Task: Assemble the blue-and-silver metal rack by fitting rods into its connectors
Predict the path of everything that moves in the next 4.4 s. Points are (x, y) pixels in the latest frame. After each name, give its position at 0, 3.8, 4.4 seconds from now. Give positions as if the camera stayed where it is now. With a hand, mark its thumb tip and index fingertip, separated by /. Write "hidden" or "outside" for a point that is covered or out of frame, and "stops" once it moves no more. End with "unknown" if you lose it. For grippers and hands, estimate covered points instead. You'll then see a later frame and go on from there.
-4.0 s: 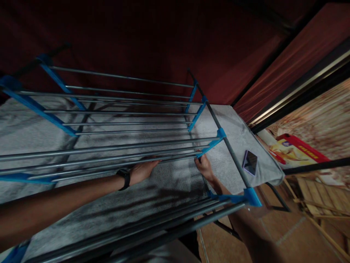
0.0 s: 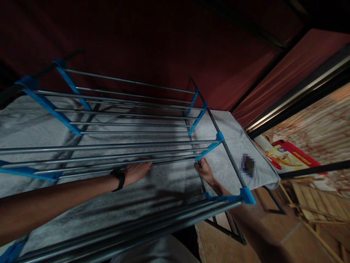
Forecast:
blue-and-silver metal rack: (139, 145) (152, 153) (142, 149)
silver metal rod: (136, 166) (131, 172) (140, 168)
left hand: (148, 168)/(152, 166) (59, 183)/(59, 181) (62, 184)/(63, 179)
right hand: (196, 164)/(198, 164) (177, 190)/(166, 179) (141, 169)/(137, 167)

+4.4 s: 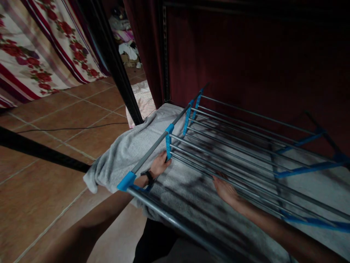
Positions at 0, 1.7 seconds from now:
blue-and-silver metal rack: (224, 164) (218, 157)

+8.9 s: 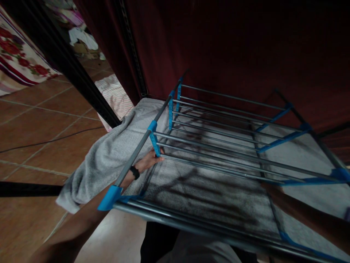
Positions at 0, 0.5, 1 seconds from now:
blue-and-silver metal rack: (216, 157) (211, 151) (212, 148)
silver metal rod: (216, 170) (209, 166) (207, 165)

